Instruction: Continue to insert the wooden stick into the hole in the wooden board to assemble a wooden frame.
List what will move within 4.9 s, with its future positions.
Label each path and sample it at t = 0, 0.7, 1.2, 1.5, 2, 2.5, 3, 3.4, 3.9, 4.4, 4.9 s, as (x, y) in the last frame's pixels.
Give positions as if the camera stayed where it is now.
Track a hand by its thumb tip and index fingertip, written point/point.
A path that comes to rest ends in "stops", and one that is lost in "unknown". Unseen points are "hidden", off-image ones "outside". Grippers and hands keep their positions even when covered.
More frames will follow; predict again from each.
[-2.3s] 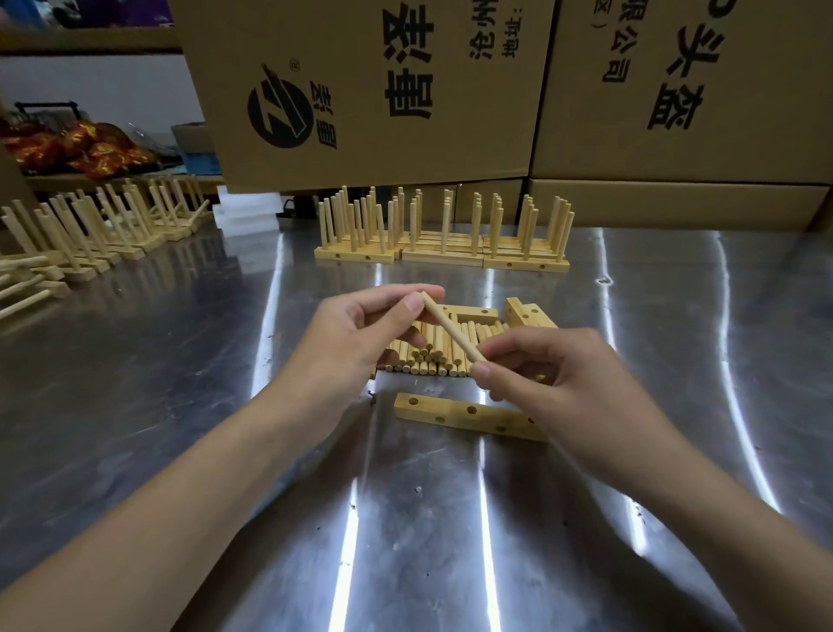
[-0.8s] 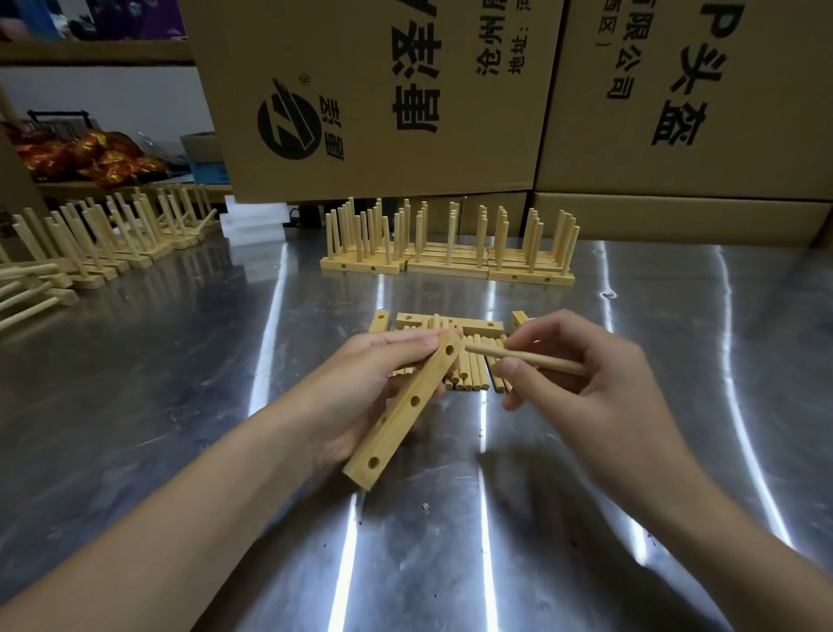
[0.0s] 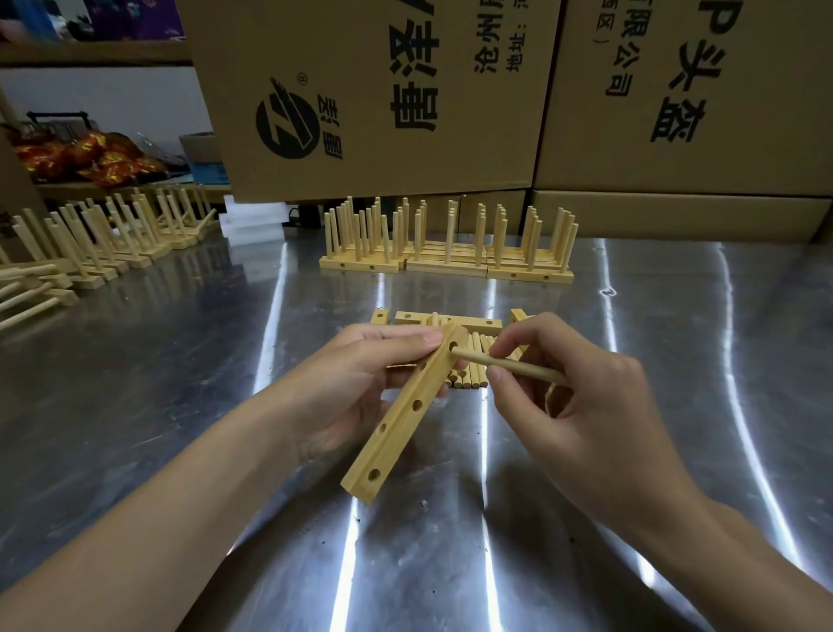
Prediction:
wooden board with holes: (406, 412) (420, 423) (401, 399) (400, 405) (402, 401) (400, 391) (356, 346) (331, 338) (366, 350) (389, 370) (415, 388)
round wooden stick: (510, 366) (516, 373) (494, 349) (491, 358) (490, 357) (488, 357) (367, 256) (347, 251) (384, 253) (422, 265) (471, 299)
round wooden stick: hidden hidden hidden hidden hidden hidden hidden hidden (454, 340) (467, 353) (481, 379)
left hand: (439, 340)/(463, 354) (453, 351)/(469, 342) (435, 323)/(452, 322) (439, 336)/(451, 326) (440, 333)/(449, 316) (436, 328)/(450, 307) (344, 291)/(371, 298) (326, 284)/(348, 287) (362, 291)/(390, 295) (405, 306)/(436, 312) (419, 312)/(447, 333)
right hand: (489, 378)/(498, 371) (484, 364)/(494, 385) (481, 364)/(498, 358) (504, 348)/(506, 404) (503, 348)/(510, 406) (508, 341)/(499, 396) (511, 350)/(499, 369) (427, 355)/(426, 341) (499, 333)/(489, 313) (489, 346)/(494, 316) (458, 380)/(462, 374)

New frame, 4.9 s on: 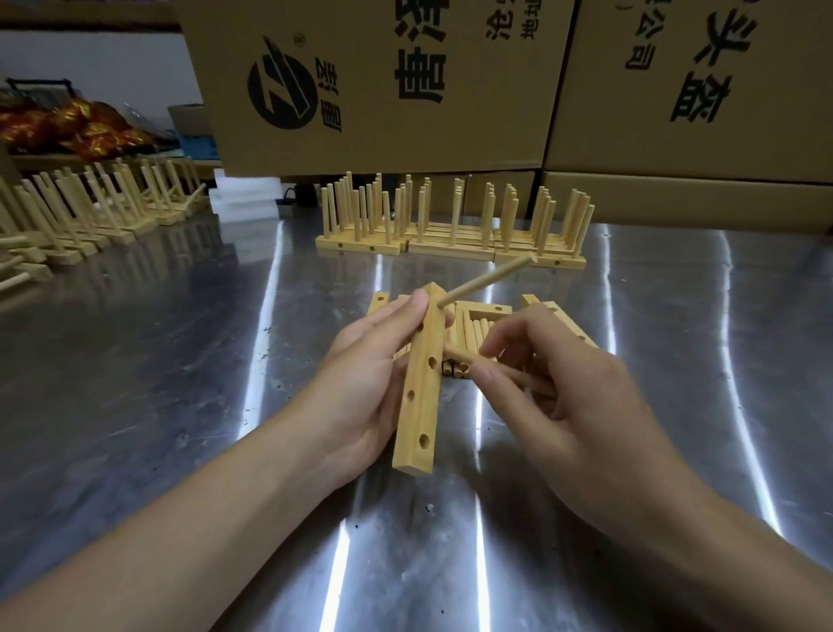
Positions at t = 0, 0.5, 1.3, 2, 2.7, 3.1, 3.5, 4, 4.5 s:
wooden board with holes: (422, 379) (413, 382) (413, 393) (419, 384) (409, 390) (380, 355) (312, 330) (314, 336) (316, 338)
round wooden stick: (485, 280) (501, 313) (516, 322) (518, 326) (522, 341) (457, 274) (343, 235) (349, 243) (355, 248)
round wooden stick: (500, 370) (483, 380) (465, 393) (456, 390) (450, 365) (446, 351) (357, 279) (361, 286) (365, 292)
left hand: (427, 294)/(457, 318) (431, 288)/(446, 294) (441, 284)/(458, 281) (449, 288)/(459, 290) (453, 289)/(462, 281) (381, 255)/(402, 261) (288, 258)/(320, 273) (296, 260)/(327, 280) (301, 265)/(330, 280)
right hand: (472, 371)/(478, 365) (466, 387)/(466, 373) (463, 364)/(478, 445) (447, 375)/(458, 450) (440, 373)/(468, 456) (470, 348)/(439, 375) (555, 368)/(539, 342) (524, 389)/(522, 363) (524, 382)/(534, 370)

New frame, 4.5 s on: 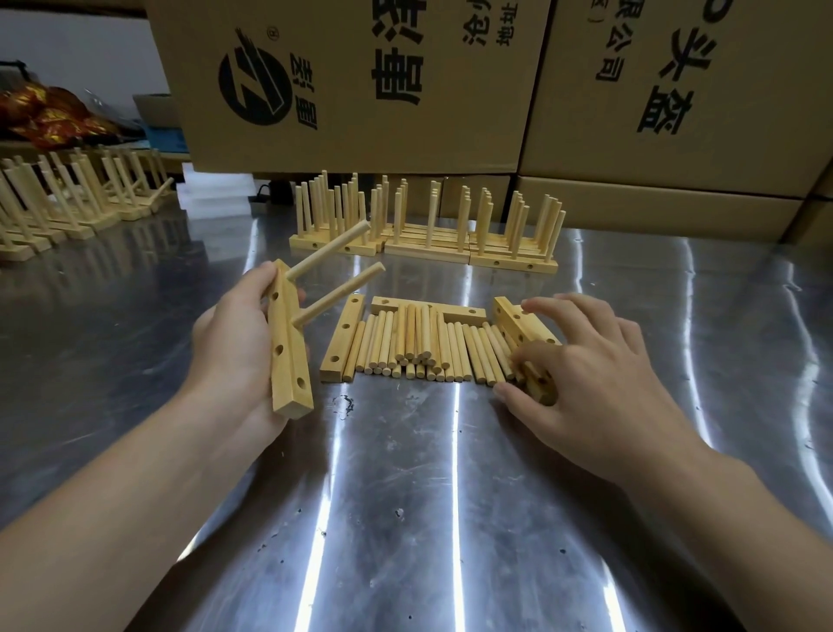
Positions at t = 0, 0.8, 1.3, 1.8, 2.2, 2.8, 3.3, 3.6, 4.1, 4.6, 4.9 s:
wooden board with holes: (288, 340) (291, 342) (302, 347) (340, 364) (352, 370) (355, 372) (352, 370) (355, 360) (378, 347) (373, 333) (402, 335)
round wooden stick: (328, 249) (334, 253) (346, 259) (397, 271) (408, 275) (421, 287) (432, 291) (441, 280) (444, 284) (442, 269) (491, 289)
round wooden stick: (338, 293) (343, 298) (354, 304) (401, 326) (414, 331) (423, 349) (426, 364) (430, 362) (440, 349) (435, 340) (461, 372)
round wooden stick: (508, 353) (538, 414) (489, 366) (536, 355) (464, 399) (418, 443) (396, 454) (403, 452) (419, 426) (409, 419) (424, 414)
left hand: (272, 265)/(302, 280) (279, 267)/(305, 287) (293, 271)/(317, 291) (338, 276)/(368, 303) (348, 280)/(377, 310) (350, 274)/(377, 299) (360, 267)/(387, 289) (359, 249)/(382, 256) (388, 288)/(415, 316) (382, 274)/(409, 301) (416, 278)/(440, 312)
right hand: (496, 384)/(507, 371) (527, 442)/(516, 395) (499, 406)/(526, 435) (502, 377)/(472, 362) (439, 410)/(431, 396) (380, 456)/(404, 453) (375, 453)/(431, 493) (376, 428)/(397, 506) (393, 419)/(401, 430) (394, 409)/(394, 443) (392, 409)/(396, 492)

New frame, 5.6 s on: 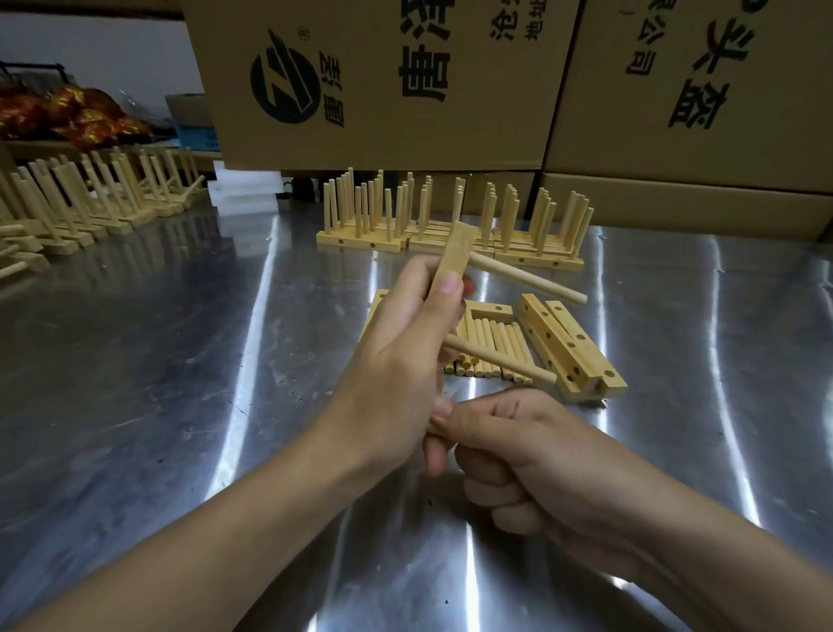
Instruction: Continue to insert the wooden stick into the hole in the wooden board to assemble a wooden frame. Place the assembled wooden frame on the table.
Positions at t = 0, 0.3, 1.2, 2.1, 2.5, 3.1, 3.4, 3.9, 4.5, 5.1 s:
wooden board with holes: (437, 326) (440, 324) (454, 249) stops
round wooden stick: (527, 279) (505, 238) (421, 211) stops
round wooden stick: (500, 358) (509, 318) (455, 217) stops
round wooden stick: (494, 396) (507, 392) (491, 224) stops
wooden board with holes: (586, 345) (586, 345) (586, 345) (586, 345) (586, 345) (604, 337) (635, 274) (475, 426) stops
round wooden stick: hidden hidden hidden hidden hidden hidden hidden hidden (456, 285) (527, 298)
left hand: (455, 273)/(476, 306) (440, 268)/(455, 279) (312, 266)/(325, 276) (318, 268)/(333, 280) (363, 310)/(371, 315) (352, 296)/(365, 302) (346, 293)/(358, 298) (429, 334)/(433, 308) (454, 289)/(456, 267) (461, 295)/(469, 270)
right hand: (428, 404)/(434, 473) (476, 378)/(487, 386) (492, 222)/(491, 232) (633, 325)/(651, 368) (600, 345)/(584, 334) (620, 345)/(628, 338) (664, 308)/(664, 293) (527, 392)/(521, 372) (566, 345)/(555, 339) (577, 325)/(584, 302)

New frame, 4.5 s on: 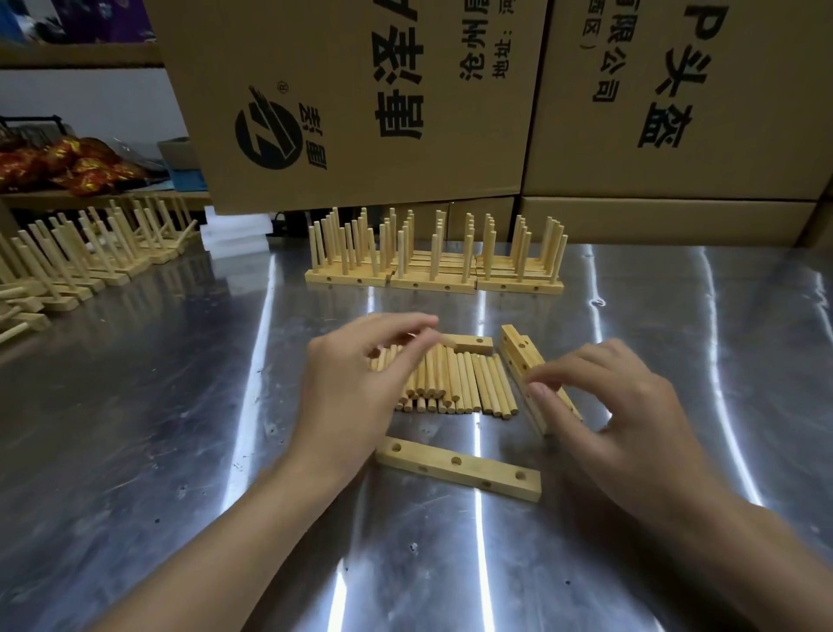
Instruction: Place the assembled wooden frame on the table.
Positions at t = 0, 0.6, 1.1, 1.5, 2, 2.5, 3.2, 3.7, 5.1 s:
wooden board with holes: (458, 468) (458, 468) (458, 468) (458, 468) (458, 468) (469, 438) (447, 452) (441, 445) (373, 367)
round wooden stick: (429, 335) (493, 349) (494, 360) (486, 365) (513, 358) (545, 397) (554, 392) (534, 410) (367, 272)
left hand: (428, 340)/(430, 317) (433, 349)/(439, 323) (439, 376)/(443, 346) (433, 368)/(437, 343) (421, 476)/(425, 425) (446, 394)/(464, 364) (463, 390)/(477, 365) (470, 406)/(481, 369) (356, 322)/(384, 323)
right hand: (536, 388)/(527, 380) (541, 372)/(546, 350) (545, 380)/(545, 359) (526, 395)/(531, 377) (535, 387)/(521, 385) (514, 406)/(523, 392) (521, 402)/(529, 388) (517, 380)/(519, 449) (511, 427)/(528, 430)

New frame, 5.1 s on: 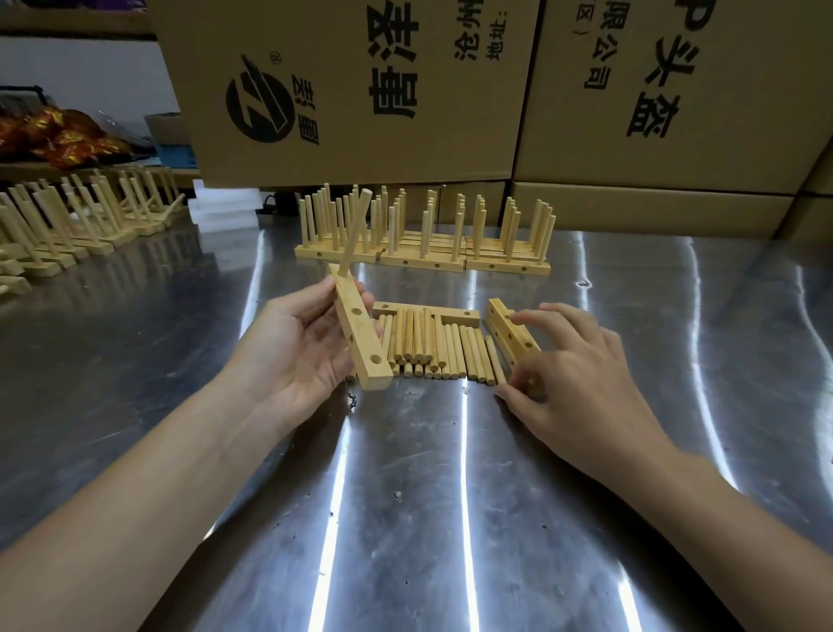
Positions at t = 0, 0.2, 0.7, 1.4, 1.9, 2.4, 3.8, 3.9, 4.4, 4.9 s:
wooden board with holes: (359, 328) (359, 328) (393, 346) (420, 361) (433, 375) (436, 369) (457, 366) (455, 364) (357, 297) (361, 301)
round wooden stick: (355, 232) (352, 232) (380, 242) (442, 259) (486, 287) (499, 291) (543, 315) (538, 303) (348, 216) (351, 218)
round wooden stick: (496, 361) (497, 336) (485, 305) (514, 340) (488, 363) (490, 372) (500, 375) (501, 369) (381, 243) (381, 245)
round wooden stick: hidden hidden hidden hidden hidden hidden hidden hidden (485, 357) (491, 313)
left hand: (343, 282)/(372, 284) (343, 282)/(371, 283) (373, 293)/(404, 295) (403, 304)/(428, 306) (423, 319)/(432, 306) (428, 321)/(434, 299) (459, 369)/(473, 335) (452, 362)/(464, 331) (347, 289)/(367, 287) (354, 292)/(374, 292)
right hand: (493, 390)/(510, 395) (528, 349)/(535, 352) (540, 326)/(540, 306) (502, 344)/(504, 354) (483, 373)/(475, 354) (488, 362)/(504, 403) (490, 353)/(487, 397) (485, 349)/(475, 372) (481, 393)/(488, 374) (526, 327)/(526, 324)

